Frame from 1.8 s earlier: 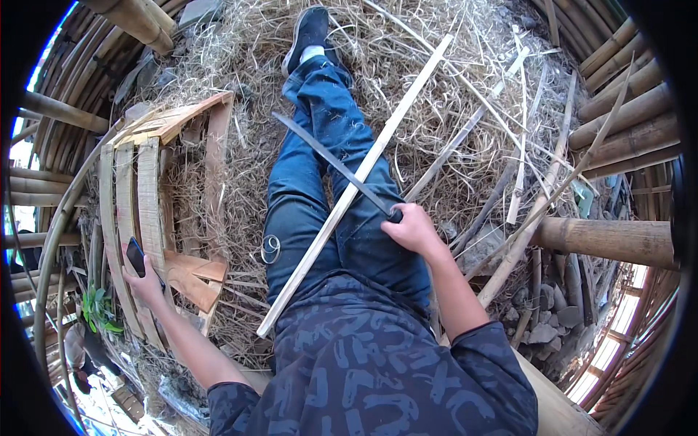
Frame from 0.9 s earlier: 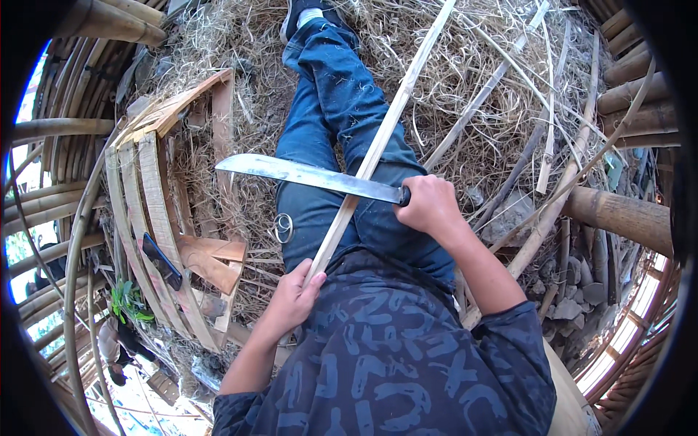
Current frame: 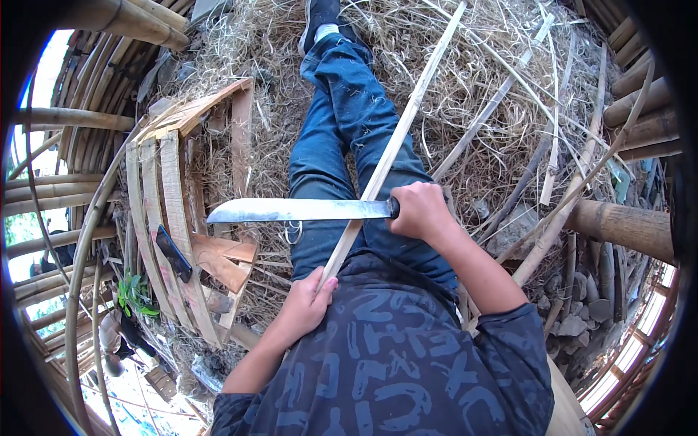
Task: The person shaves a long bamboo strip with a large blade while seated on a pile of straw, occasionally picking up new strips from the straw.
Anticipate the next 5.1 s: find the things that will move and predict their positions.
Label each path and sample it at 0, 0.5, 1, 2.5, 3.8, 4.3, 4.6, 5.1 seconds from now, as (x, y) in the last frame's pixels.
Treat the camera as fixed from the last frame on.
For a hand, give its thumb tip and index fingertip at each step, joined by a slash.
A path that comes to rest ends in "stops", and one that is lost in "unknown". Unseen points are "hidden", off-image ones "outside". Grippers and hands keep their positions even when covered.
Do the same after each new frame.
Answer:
machete with black handle: (316, 209) (337, 195) (357, 177) (395, 108) (347, 188) (339, 182) (358, 130) (345, 176)
left hand: (334, 279)/(331, 286) (326, 274)/(324, 284) (329, 276)/(325, 282) (330, 294)/(328, 298) (338, 300)/(327, 300) (323, 294)/(326, 306) stops
right hand: (393, 215)/(401, 205) (413, 200)/(421, 192) (424, 204)/(434, 196) (450, 150)/(454, 147) (412, 179)/(419, 171) (405, 185)/(412, 176) (414, 166)/(423, 161) (407, 186)/(414, 174)

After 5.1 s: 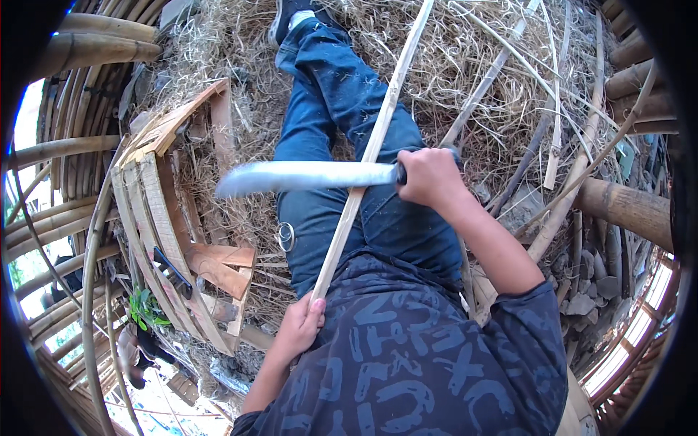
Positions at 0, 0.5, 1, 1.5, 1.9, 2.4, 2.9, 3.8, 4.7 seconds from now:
machete with black handle: (333, 174) (336, 163) (333, 177) (303, 230) (316, 210) (369, 123) (379, 89) (341, 188) (377, 76)
long pale bamboo strip: (371, 153) (371, 155) (369, 152) (374, 151) (374, 146) (374, 146) (386, 148) (379, 143) (366, 140)
left hand: (320, 300)/(325, 308) (322, 300)/(328, 306) (321, 306)/(324, 312) (325, 298)/(327, 303) (324, 294)/(319, 296) (324, 292)/(320, 295) (328, 296)/(325, 297) (324, 292)/(322, 292) (303, 307)/(300, 307)
right hand: (401, 180)/(407, 166) (406, 168)/(414, 159) (401, 174)/(406, 163) (371, 231)/(375, 221) (389, 215)/(393, 205) (428, 166)/(436, 158) (434, 139)/(441, 135) (412, 186)/(421, 177) (430, 118)/(442, 113)

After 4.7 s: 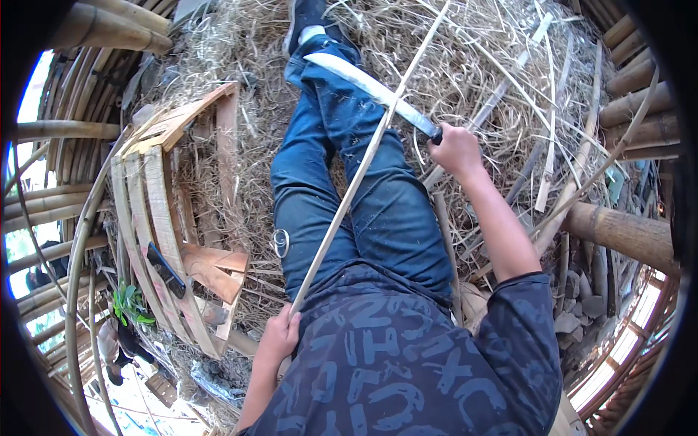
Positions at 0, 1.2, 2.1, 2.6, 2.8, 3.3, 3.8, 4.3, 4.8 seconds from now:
machete with black handle: (384, 95) (392, 101) (439, 53) (416, 138) (493, 55) (502, 38) (472, 49) (507, 26) (565, 17)
long pale bamboo strip: (369, 156) (368, 152) (390, 130) (396, 130) (395, 139) (391, 122) (378, 121) (382, 111) (368, 101)
left hand: (299, 313)/(295, 314) (297, 312)/(297, 320) (301, 301)/(296, 307) (300, 298)/(296, 305) (303, 294)/(298, 301) (304, 285)/(302, 290) (301, 285)/(298, 294) (300, 287)/(298, 297) (303, 280)/(306, 283)
right hand: (431, 139)/(442, 135) (446, 123)/(450, 120) (480, 94)/(486, 92) (477, 116)/(478, 112) (525, 87)/(527, 84) (530, 72)/(532, 71) (518, 76)/(520, 76) (537, 75)/(544, 74) (568, 52)/(573, 53)

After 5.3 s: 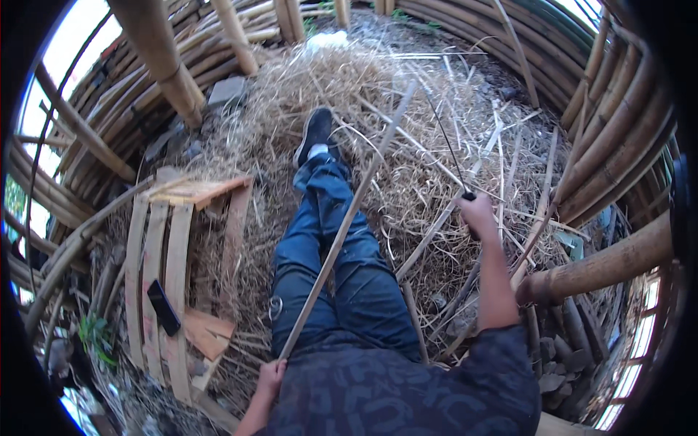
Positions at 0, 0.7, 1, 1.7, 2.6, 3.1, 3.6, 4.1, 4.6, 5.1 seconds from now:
machete with black handle: (450, 150) (420, 198) (439, 202) (317, 275) (371, 241) (295, 317) (346, 251) (381, 225) (289, 323) (348, 253)
long pale bamboo strip: (349, 218) (305, 175) (352, 216) (364, 266) (361, 272) (361, 268) (366, 267) (362, 268) stops
left hand: (284, 360)/(283, 367) (241, 315)/(238, 330) (297, 325)/(290, 330) (313, 367)/(309, 369) (323, 365)/(315, 367) (320, 361)/(311, 364) (329, 362)/(317, 363) (322, 365)/(311, 366) (317, 354)/(309, 356) (314, 355)/(311, 356)
right hand: (454, 201)/(461, 208) (407, 267)/(413, 278) (413, 267)/(416, 277) (352, 321)/(361, 316) (411, 276)/(421, 275) (354, 325)/(358, 316) (391, 288)/(400, 283) (415, 262)/(420, 260) (345, 329)/(347, 324) (399, 281)/(407, 277)

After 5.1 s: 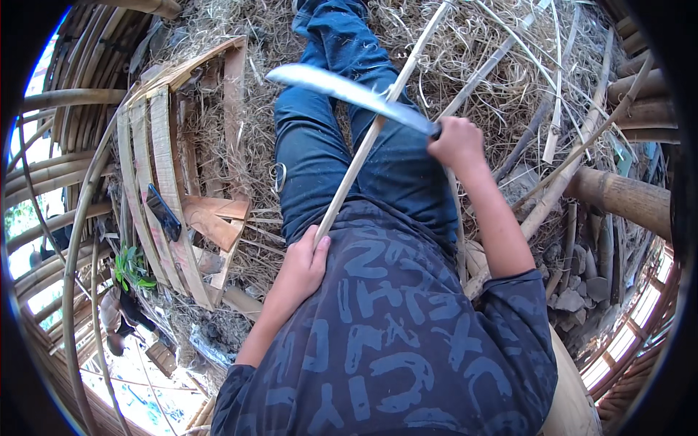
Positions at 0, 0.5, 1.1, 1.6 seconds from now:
machete with black handle: (365, 99) (299, 184) (336, 120) (335, 131)
right hand: (433, 136)/(443, 131) (372, 189)/(375, 180) (403, 152)/(410, 148) (404, 155)/(410, 148)

